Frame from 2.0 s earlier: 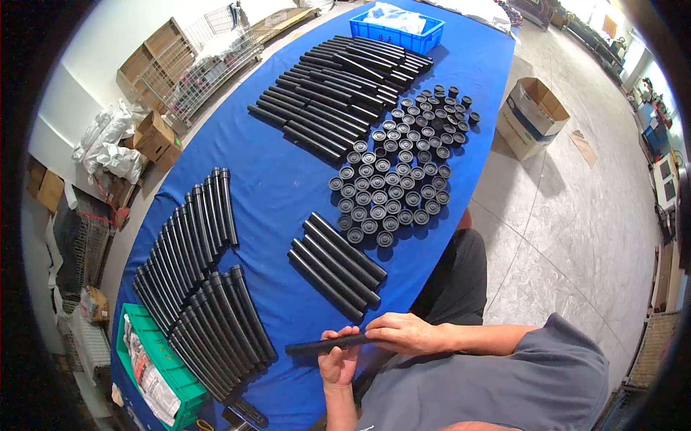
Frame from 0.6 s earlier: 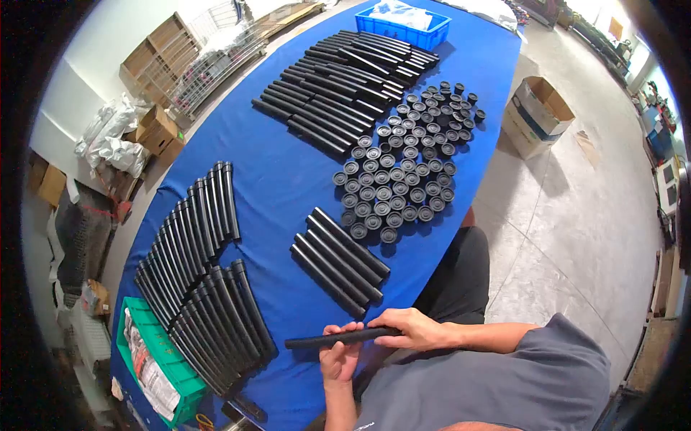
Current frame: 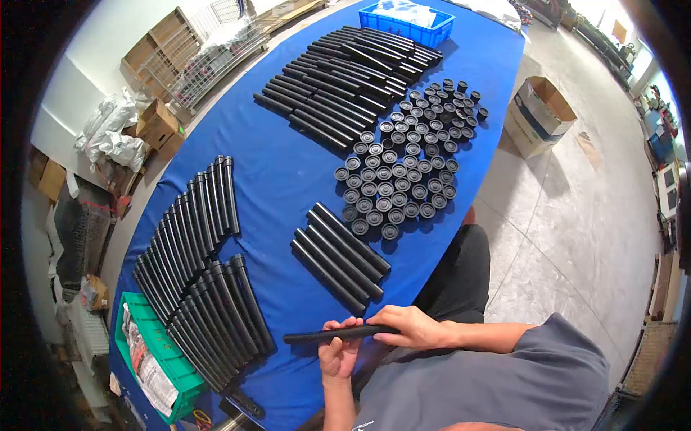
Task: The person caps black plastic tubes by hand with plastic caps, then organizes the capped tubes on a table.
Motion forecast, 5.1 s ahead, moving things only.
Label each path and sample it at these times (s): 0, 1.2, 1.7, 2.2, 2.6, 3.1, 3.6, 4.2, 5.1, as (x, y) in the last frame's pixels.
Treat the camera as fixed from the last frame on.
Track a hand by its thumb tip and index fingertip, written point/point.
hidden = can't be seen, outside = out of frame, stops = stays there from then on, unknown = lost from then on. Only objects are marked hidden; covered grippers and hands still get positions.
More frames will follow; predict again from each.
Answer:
black plastic tube: (340, 334) (340, 334) (340, 333) (340, 333) (340, 334) (362, 322) (288, 316) (152, 272) (155, 276)
round black plastic cap: (391, 330) hidden (391, 325) (391, 329) (392, 332) (415, 301) (311, 274) (140, 245) (143, 251)
left hand: (336, 341)/(336, 325) (335, 340)/(335, 325) (335, 340)/(334, 325) (336, 340)/(335, 325) (336, 341)/(337, 325) (305, 338)/(273, 327) (289, 338)/(275, 324) (158, 275)/(151, 279) (156, 278)/(146, 284)
right hand: (379, 339)/(368, 321) (378, 341)/(367, 323) (382, 343)/(370, 324) (377, 340)/(365, 327) (379, 344)/(365, 324) (398, 312)/(394, 305) (407, 276)/(398, 259) (408, 255)/(409, 254) (407, 255)/(409, 255)

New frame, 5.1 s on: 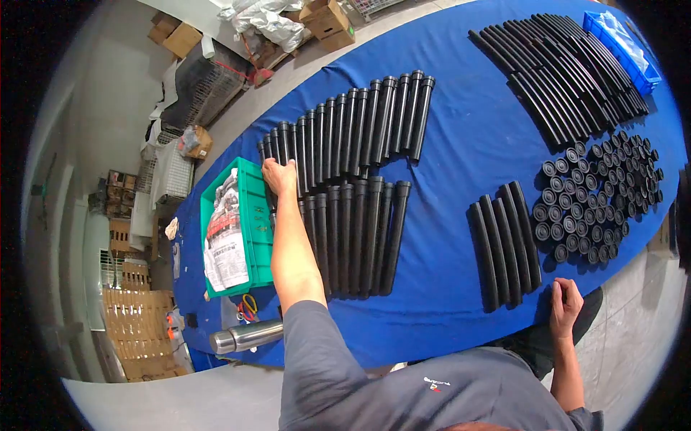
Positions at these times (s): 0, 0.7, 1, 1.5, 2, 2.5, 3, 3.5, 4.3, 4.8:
black plastic tube: (483, 256) (483, 256) (483, 256) (483, 256) (483, 256) (468, 259) (445, 269) (464, 334) (443, 324) (468, 329)
round black plastic cap: (560, 253) (560, 253) (561, 254) (568, 271) (572, 281) stops
left hand: (287, 159)/(271, 160) (447, 241)/(443, 235) (456, 243)/(450, 238) (456, 244)/(453, 240) (457, 246)/(455, 243) (469, 269)/(461, 263) (450, 296)/(449, 270) (464, 343)/(466, 326) (463, 343)/(463, 321) (480, 381)/(481, 375)
right hand: (557, 283)/(557, 284) (557, 289)/(560, 285) (557, 280)/(572, 258) (565, 278)/(581, 265) (565, 291)/(589, 269) (548, 324)/(565, 307) (497, 349)/(505, 313) (486, 353)/(489, 324) (478, 367)/(488, 320) (496, 345)/(498, 330)

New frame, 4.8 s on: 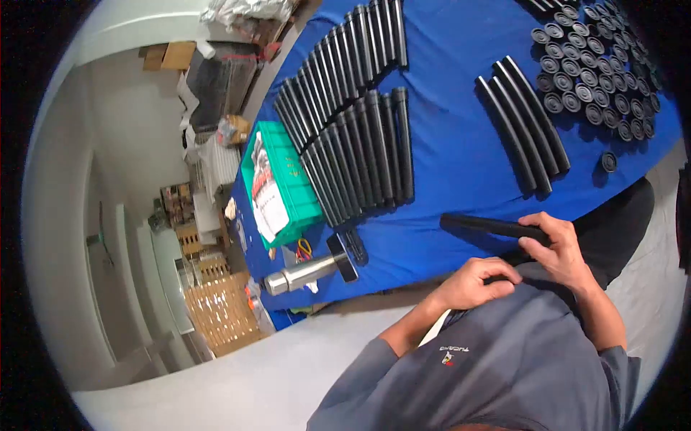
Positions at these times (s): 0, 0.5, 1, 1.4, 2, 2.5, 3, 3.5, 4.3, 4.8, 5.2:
black plastic tube: (497, 227) (497, 227) (499, 227) (506, 234) (495, 235) (477, 238) (457, 224) (483, 223) (474, 227) (477, 224) (492, 221)
round black plastic cap: (609, 162) (609, 162) (609, 162) (609, 162) (609, 162) (609, 162) (612, 158) (545, 225) (541, 235) (539, 231) (557, 231)
left hand: (512, 289)/(514, 283) (512, 310)/(503, 300) (479, 308)/(473, 306) (486, 235)/(485, 215) (487, 249)/(488, 232) (487, 252)/(487, 221) (452, 230)/(463, 211) (498, 234)/(495, 207) (499, 236)/(497, 215) (498, 229)/(499, 211) (491, 232)/(490, 200)
right hand: (524, 242)/(524, 223) (528, 240)/(527, 222) (527, 246)/(527, 220) (521, 251)/(517, 221) (516, 261)/(517, 222) (519, 257)/(514, 234) (609, 179)/(609, 146) (542, 242)/(544, 211) (536, 250)/(539, 221) (533, 244)/(534, 218) (535, 240)/(538, 218)

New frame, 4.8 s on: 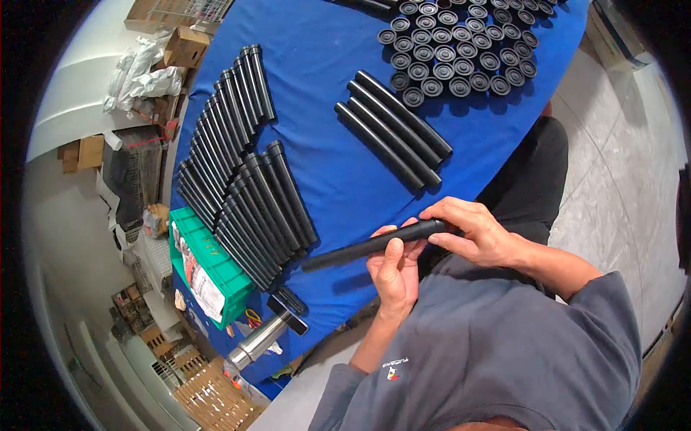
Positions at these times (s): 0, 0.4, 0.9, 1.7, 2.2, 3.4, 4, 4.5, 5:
black plastic tube: (374, 246) (387, 237) (392, 236) (386, 241) (386, 240) (401, 227) (395, 228) (391, 241) (393, 236)
round black plastic cap: (436, 226) (456, 217) (456, 219) (451, 214) (451, 218) (457, 214) (455, 209) (450, 227) (453, 219)
left hand: (394, 242)/(390, 225) (385, 249)/(377, 219) (377, 243)/(374, 228) (374, 246)/(371, 233) (373, 245)/(372, 232) (415, 230)/(406, 212) (412, 233)/(403, 216) (416, 245)/(406, 230) (407, 238)/(403, 229)
right hand: (434, 242)/(425, 217) (435, 236)/(431, 214) (439, 239)/(436, 218) (441, 240)/(430, 204) (436, 235)/(432, 214) (442, 228)/(439, 209) (441, 226)/(435, 209) (439, 238)/(428, 224) (442, 238)/(434, 220)

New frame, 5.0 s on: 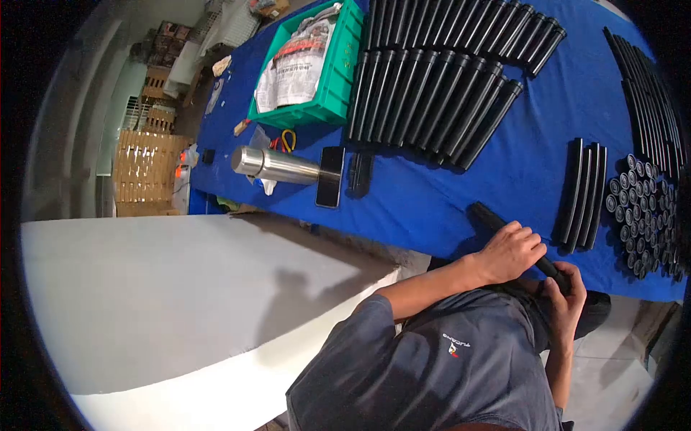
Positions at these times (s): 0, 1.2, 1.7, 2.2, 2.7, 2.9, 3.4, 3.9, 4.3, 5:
black plastic tube: (524, 245) (517, 249) (518, 247) (522, 243) (525, 249) (524, 250) (535, 256) (542, 256) (448, 6) (413, 8)
round black plastic cap: (564, 283) (558, 289) (562, 287) (563, 280) (564, 289) (565, 288) (570, 285) (582, 276) outside outside
left hand: (533, 258)/(536, 250) (525, 266)/(528, 260) (526, 266)/(533, 256) (532, 258)/(542, 245) (528, 264)/(537, 249) (528, 267)/(540, 250) (521, 264)/(538, 246) (524, 259)/(538, 244) (445, 21)/(432, 9) (419, 13)/(407, 9)
right hand: (548, 285)/(556, 270) (545, 285)/(552, 270) (545, 290)/(552, 276) (549, 279)/(557, 265) (547, 285)/(557, 270) (547, 287)/(555, 274) (555, 282)/(566, 268) (572, 281)/(583, 263) (607, 258)/(607, 257) (604, 262)/(603, 263)

